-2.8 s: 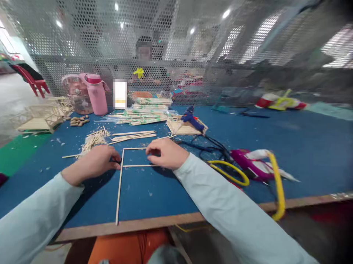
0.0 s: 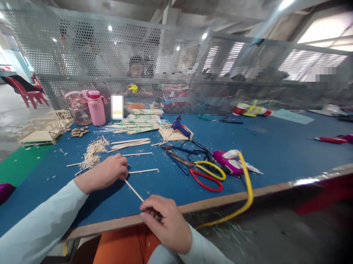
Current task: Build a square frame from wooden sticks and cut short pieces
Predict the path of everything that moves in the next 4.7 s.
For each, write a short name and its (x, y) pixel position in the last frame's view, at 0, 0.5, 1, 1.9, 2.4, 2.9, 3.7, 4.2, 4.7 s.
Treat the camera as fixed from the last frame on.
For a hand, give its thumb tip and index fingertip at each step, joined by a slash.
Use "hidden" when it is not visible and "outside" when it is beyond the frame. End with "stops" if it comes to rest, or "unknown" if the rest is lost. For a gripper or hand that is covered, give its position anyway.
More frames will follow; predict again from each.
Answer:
wooden stick: (135, 192) (122, 134) (156, 147) (131, 135) (131, 134) (137, 141) (136, 138) (126, 150) (120, 144)
short wooden stick piece: hidden hidden hidden hidden hidden hidden hidden (138, 143) (119, 139)
blue-handled cutting pliers: (176, 155) (172, 152) (157, 126) (147, 147) (146, 147) (145, 149) (142, 148) (150, 161) (146, 158)
left hand: (153, 176)/(149, 182) (150, 142)/(148, 145) (178, 154)/(176, 159) (156, 141)/(157, 146) (156, 141)/(157, 145) (160, 146)/(159, 156) (159, 140)/(161, 152) (153, 144)/(159, 143) (145, 137)/(146, 137)
right hand: (168, 215)/(166, 217) (200, 161)/(200, 163) (200, 134)/(200, 147) (180, 157)/(169, 149) (179, 159)/(170, 147) (178, 160)/(170, 152) (173, 158)/(167, 153) (185, 168)/(177, 169) (183, 165)/(174, 160)

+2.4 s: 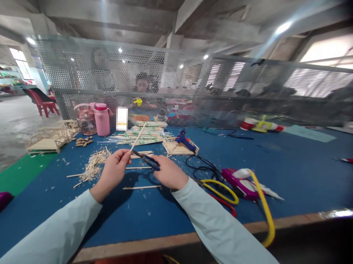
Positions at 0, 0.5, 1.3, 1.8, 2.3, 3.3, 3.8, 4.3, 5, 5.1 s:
wooden stick: (133, 145) (139, 152) (137, 149) (127, 161) (122, 154) (130, 158) (130, 157) (130, 157) (134, 161) (140, 172)
short wooden stick piece: hidden hidden hidden (140, 155) (121, 149) (132, 158) (134, 158) (134, 160) (136, 166) (141, 177)
blue-handled cutting pliers: (147, 159) (146, 161) (143, 159) (150, 174) (146, 170) (151, 156) (155, 156) (154, 159) (158, 150) (157, 148)
left hand: (158, 154)/(159, 157) (161, 159)/(160, 169) (161, 153)/(162, 166) (154, 156)/(160, 155) (147, 148)/(148, 148) (164, 160)/(164, 162) (159, 157)/(160, 159) (163, 158)/(162, 161) (167, 164)/(164, 169) (171, 175)/(168, 179)
right hand: (181, 173)/(171, 160) (180, 175)/(172, 165) (174, 172)/(168, 167) (187, 185)/(178, 185) (185, 180)/(175, 174) (164, 166)/(170, 165) (168, 169)/(169, 165) (166, 172)/(169, 168) (170, 165)/(173, 161) (169, 164)/(173, 160)

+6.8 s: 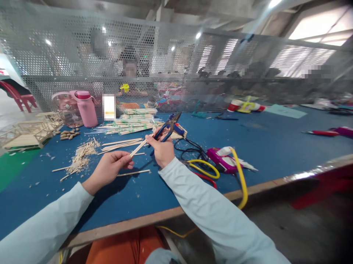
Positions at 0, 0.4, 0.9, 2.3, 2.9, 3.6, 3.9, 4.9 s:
wooden stick: (138, 148) (136, 149) (135, 153) (123, 150) (123, 152) (119, 148) (120, 146) (117, 156)
short wooden stick piece: (140, 147) (138, 148) (136, 151) (125, 148) (125, 150) (121, 147) (121, 145) (118, 154)
blue-handled cutting pliers: (168, 128) (169, 129) (164, 131) (138, 149) (137, 151) (131, 148) (132, 147) (167, 150)
left hand: (161, 157)/(159, 161) (158, 156)/(156, 161) (157, 160)/(158, 166) (154, 149)/(155, 155) (154, 150)/(155, 156) (152, 148)/(153, 153) (153, 147)/(153, 152) (149, 147)/(150, 150)
right hand: (171, 136)/(181, 134) (171, 137)/(180, 135) (166, 141)/(175, 137) (173, 159)/(155, 146) (172, 160)/(154, 146) (167, 157)/(160, 143) (166, 156)/(155, 146) (193, 156)/(198, 149)

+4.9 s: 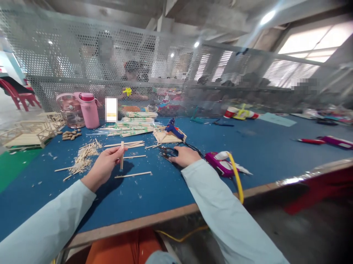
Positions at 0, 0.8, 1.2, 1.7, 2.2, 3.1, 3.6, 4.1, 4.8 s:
wooden stick: (121, 157) (121, 155) (118, 153) (126, 141) (128, 144) (132, 143) (130, 156) (120, 148) (118, 150)
short wooden stick piece: (122, 155) (123, 155) (120, 153) (126, 148) (131, 144) (133, 144) (127, 146) (122, 148) (120, 150)
red and yellow scissors: hidden (190, 173) (206, 183) (137, 140) (147, 139) (149, 140) (138, 148) (137, 150) (146, 147)
left hand: (153, 149)/(153, 152) (150, 147)/(151, 149) (149, 146)/(149, 149) (159, 139)/(158, 142) (151, 140)/(155, 143) (151, 146)/(153, 143) (154, 159)/(155, 165) (148, 145)/(150, 145) (151, 150)/(152, 147)
right hand: (193, 159)/(197, 153) (218, 171)/(214, 166) (236, 187)/(221, 173) (154, 151)/(159, 142) (161, 146)/(167, 138) (161, 151)/(166, 140) (158, 156)/(159, 145) (151, 163)/(157, 147) (162, 153)/(162, 148)

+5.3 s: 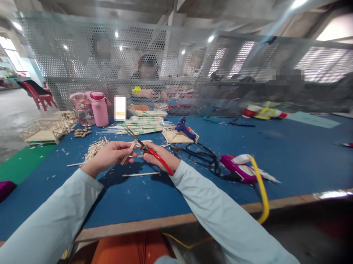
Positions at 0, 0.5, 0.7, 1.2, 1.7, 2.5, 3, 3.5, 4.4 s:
wooden stick: (128, 153) (127, 153) (128, 155) (134, 152) (130, 153) (129, 146) (137, 158) (132, 154) hidden
short wooden stick piece: (130, 153) (129, 154) (129, 155) (135, 152) (132, 153) (131, 146) (138, 157) (134, 155) hidden
red and yellow scissors: (149, 150) (149, 152) (149, 153) (148, 154) (154, 150) (150, 146) (153, 145) (154, 143) (149, 152)
left hand: (161, 152)/(163, 150) (161, 153)/(163, 149) (162, 156)/(165, 152) (164, 159)/(165, 159) (163, 155)/(164, 153) (162, 145)/(156, 147) (165, 152)/(166, 158) (167, 151)/(168, 153) (162, 151)/(164, 153)
right hand: (168, 158)/(162, 151) (166, 159)/(162, 151) (175, 162)/(164, 154) (174, 162)/(167, 162) (173, 159)/(168, 149) (163, 154)/(169, 146) (171, 156)/(171, 147) (169, 150)/(170, 146) (162, 167)/(162, 149)

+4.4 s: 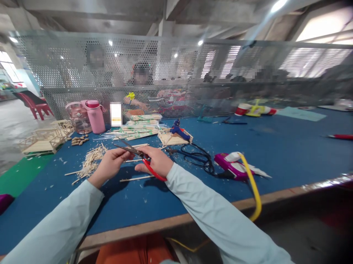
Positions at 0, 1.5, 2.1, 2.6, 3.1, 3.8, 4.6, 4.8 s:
wooden stick: hidden (122, 158) (123, 165) (116, 167) (118, 172) (119, 175) (122, 164) (122, 164)
short wooden stick piece: hidden (125, 158) (126, 166) (150, 160) (153, 167) stops
red and yellow scissors: (144, 158) (202, 184) (202, 176) stops
left hand: (158, 155)/(160, 157) (156, 151)/(155, 153) (155, 156)/(154, 158) (148, 159)/(143, 159) (148, 166)/(144, 162) (149, 164)/(145, 166) (162, 184)/(159, 188) (161, 185)/(157, 190)
right hand: (159, 171)/(157, 153) (226, 182)/(223, 178) (159, 166)/(166, 175) (174, 162)/(178, 168) (178, 169)/(180, 172) (177, 168)/(179, 172) (186, 181)/(184, 180) (183, 181)/(182, 181)

